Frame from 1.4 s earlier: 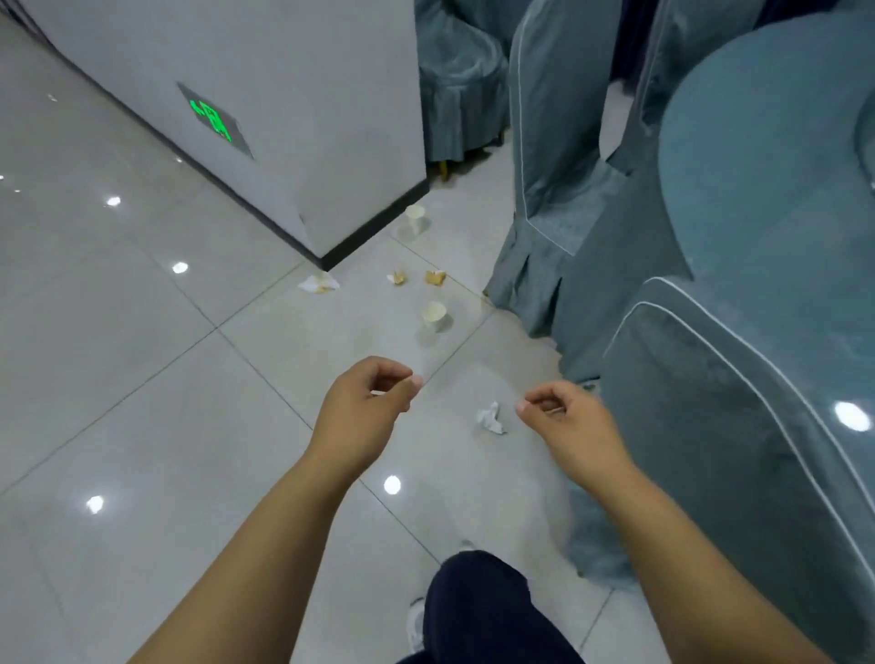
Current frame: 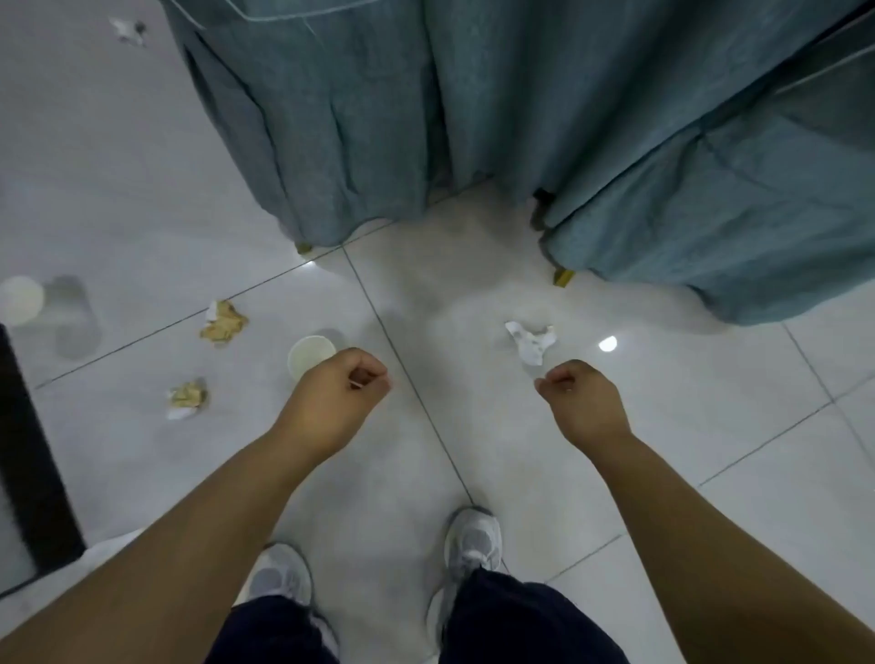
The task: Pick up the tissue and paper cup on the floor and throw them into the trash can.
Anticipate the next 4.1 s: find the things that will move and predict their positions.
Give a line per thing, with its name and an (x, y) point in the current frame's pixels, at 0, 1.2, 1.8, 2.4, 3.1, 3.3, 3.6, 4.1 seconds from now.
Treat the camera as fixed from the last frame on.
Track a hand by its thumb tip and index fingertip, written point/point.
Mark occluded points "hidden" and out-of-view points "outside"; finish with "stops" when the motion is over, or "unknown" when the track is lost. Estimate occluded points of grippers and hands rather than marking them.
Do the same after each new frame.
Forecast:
crumpled stained tissue: (530, 342) (402, 343) (359, 371) (207, 427) (213, 443) (217, 436) (230, 424) (234, 353)
white tissue with a small stain: (109, 550) (109, 550) (109, 550) (109, 550) (150, 514) (166, 486) (180, 467) (170, 380)
small brown-stained tissue: (186, 398) (186, 398) (186, 398) (186, 398) (186, 398) (186, 398) (186, 398) (202, 384)
left hand: (388, 373)/(389, 374) (321, 362)/(318, 361) (280, 388)/(276, 388) (168, 471)/(161, 465) (167, 520)/(159, 497) (197, 498)/(183, 481) (182, 478)/(187, 480) (203, 390)/(186, 378)
right hand: (537, 378)/(545, 378) (400, 349)/(405, 341) (340, 376)/(355, 342) (196, 415)/(185, 419) (200, 442)/(194, 437) (205, 434)/(199, 430) (218, 423)/(212, 418) (216, 360)/(218, 337)

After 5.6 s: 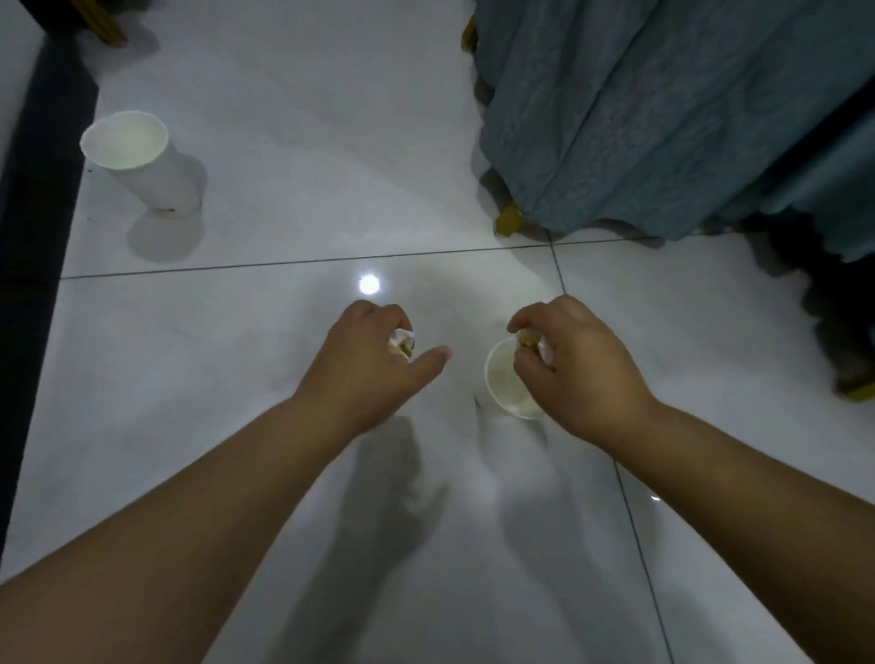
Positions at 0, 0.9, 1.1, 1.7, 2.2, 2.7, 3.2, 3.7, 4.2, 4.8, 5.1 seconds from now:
crumpled stained tissue: (535, 345) (551, 281) (564, 192) (294, 100) (259, 93) (238, 53) (237, 171) (336, 153) outside hidden hidden
white tissue with a small stain: (402, 344) (395, 269) (315, 123) hidden hidden hidden hidden (181, 212) hidden hidden hidden
white paper cup: (514, 378) (508, 274) (501, 190) (275, 119) (257, 117) (235, 74) (232, 187) (260, 214) outside hidden hidden
white paper cup: (141, 160) (141, 160) (141, 160) (141, 160) (142, 157) (237, 196) (236, 238) (269, 238) (243, 16) hidden hidden
left hand: (444, 345)/(412, 342) (371, 296)/(396, 291) (356, 213)/(335, 202) (89, 157)/(58, 143) (132, 165)/(66, 115) (216, 198)/(193, 196) (241, 235)/(179, 187) (215, 208)/(217, 195) outside unknown
right hand: (515, 346)/(507, 320) (496, 324)/(520, 198) (488, 225)/(518, 81) (195, 99)/(287, 21) (184, 104)/(258, 39) (153, 46)/(246, 0) (182, 204)/(217, 110) (292, 153)/(318, 141) outside unknown

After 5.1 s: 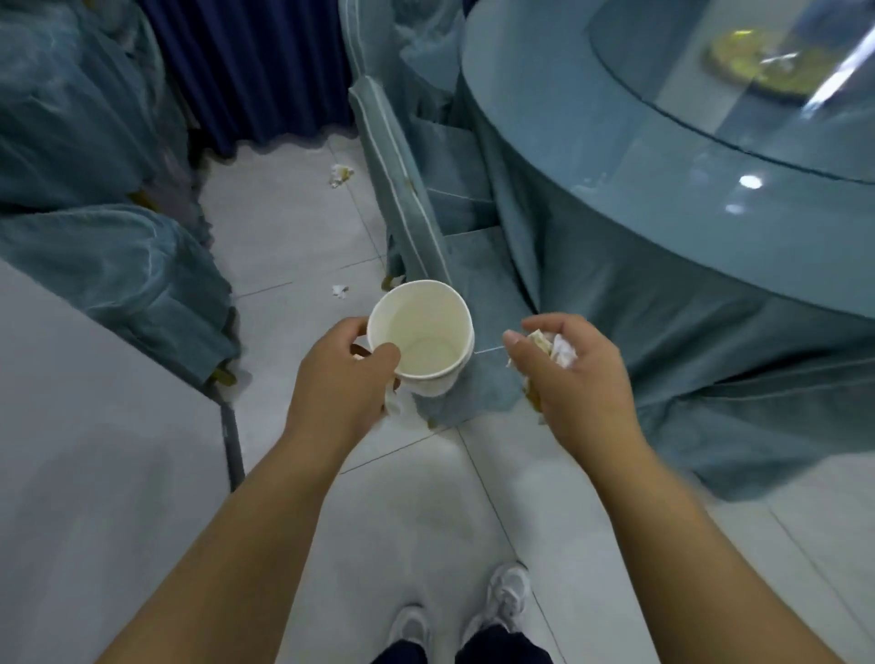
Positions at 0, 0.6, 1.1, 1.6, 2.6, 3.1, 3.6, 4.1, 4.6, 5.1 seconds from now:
crumpled stained tissue: (550, 356) outside outside outside outside outside outside outside outside outside
white tissue with a small stain: (391, 401) (829, 479) outside outside outside outside outside outside outside outside
white paper cup: (421, 333) (844, 385) outside outside outside outside outside outside outside outside
white paper cup: (429, 381) outside outside outside outside outside outside outside outside outside
left hand: (389, 335)/(382, 314) outside outside outside outside outside outside outside outside outside
right hand: (506, 333)/(517, 328) outside outside outside outside outside outside outside outside outside

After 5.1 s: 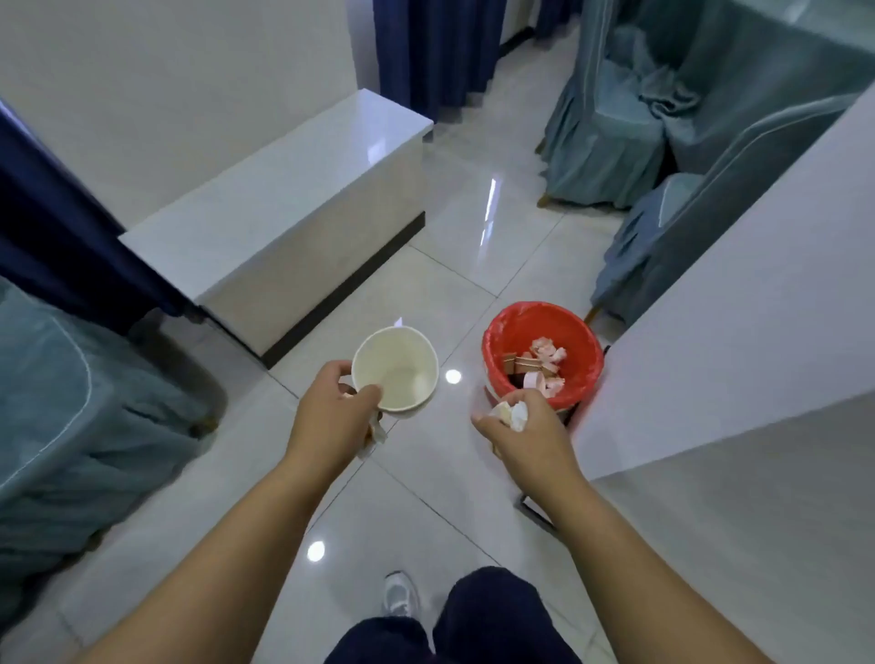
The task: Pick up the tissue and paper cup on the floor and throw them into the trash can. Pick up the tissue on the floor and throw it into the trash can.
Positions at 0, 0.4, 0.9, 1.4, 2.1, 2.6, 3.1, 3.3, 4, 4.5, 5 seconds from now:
crumpled stained tissue: (510, 415) (548, 392) (581, 380) (556, 396) (552, 360) (552, 360) (552, 360) (552, 360) hidden hidden hidden
white tissue with a small stain: (375, 429) (439, 374) (505, 339) (518, 336) (536, 359) (536, 359) (536, 359) (536, 359) hidden hidden hidden
white paper cup: (395, 368) (461, 351) (525, 338) (519, 344) (519, 344) (519, 344) (519, 344) (519, 344) hidden hidden hidden
white paper cup: (398, 390) (458, 366) (510, 358) (518, 351) (518, 351) (518, 351) (518, 351) (518, 351) hidden hidden hidden
left hand: (375, 383)/(366, 364) (465, 307)/(461, 293) (545, 267)/(533, 267) (541, 303)/(544, 297) (546, 297)/(551, 297) (584, 293)/(587, 295) (640, 537)/(647, 541) outside unknown
right hand: (471, 415)/(493, 406) (545, 358)/(549, 349) (584, 311)/(597, 306) (561, 327)/(585, 336) (563, 324)/(568, 325) (588, 322)/(595, 318) (652, 583)/(662, 587) outside unknown

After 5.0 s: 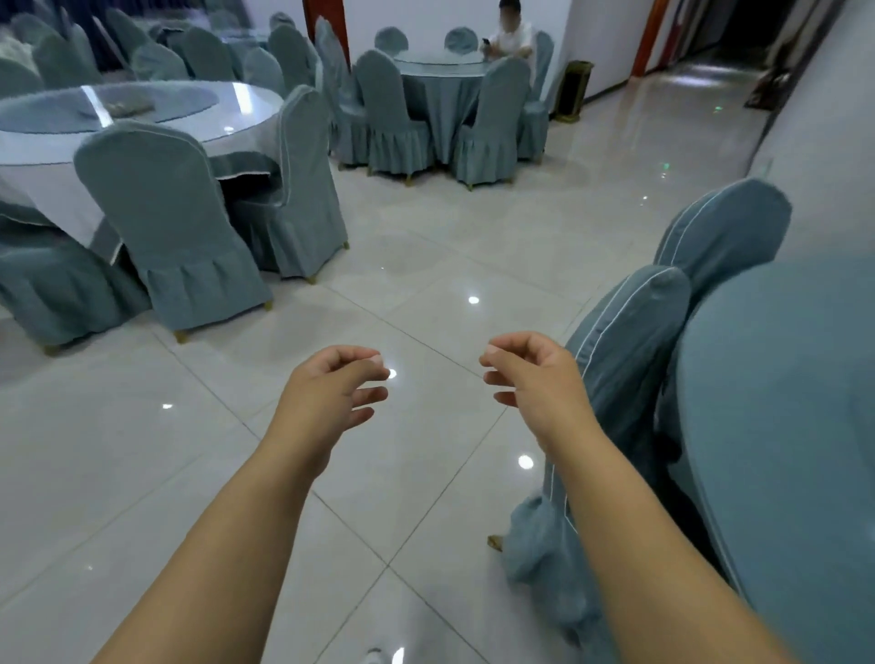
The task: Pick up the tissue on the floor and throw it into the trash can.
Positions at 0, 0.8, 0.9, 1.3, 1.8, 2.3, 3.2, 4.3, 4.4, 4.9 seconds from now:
left hand: (378, 354)/(383, 353) (492, 158)/(494, 160) (501, 152)/(504, 153) (547, 129)/(549, 129) (639, 123)/(641, 123) (722, 105)/(723, 106) outside outside outside outside
right hand: (489, 351)/(488, 343) (543, 179)/(543, 177) (552, 169)/(551, 167) (585, 147)/(586, 144) (665, 138)/(666, 136) (747, 116)/(748, 116) outside outside outside outside

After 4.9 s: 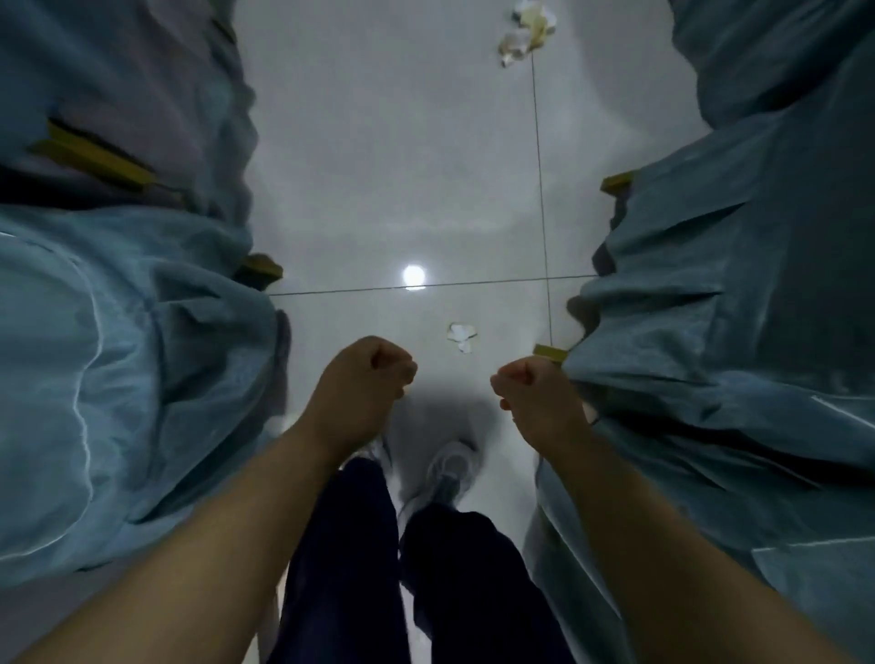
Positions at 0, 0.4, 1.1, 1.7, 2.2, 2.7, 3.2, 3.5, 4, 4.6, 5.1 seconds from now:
small crumpled white tissue: (462, 335) (462, 335) (456, 332) (482, 205) outside outside (586, 29) (599, 11) outside hidden hidden
yellow-stained white tissue: (526, 31) (526, 31) (526, 31) (526, 31) (526, 31) (526, 31) (536, 39) (542, 25) outside hidden hidden
left hand: (410, 361)/(414, 366) (439, 302)/(439, 300) (434, 287)/(433, 282) (412, 146)/(414, 145) outside (539, 6)/outside (518, 54)/(548, 39) (535, 19)/(553, 13) outside unknown
right hand: (492, 374)/(495, 376) (464, 329)/(472, 324) (454, 319)/(470, 319) (507, 179)/(504, 175) outside outside (590, 19)/(592, 18) outside/(606, 0) outside unknown

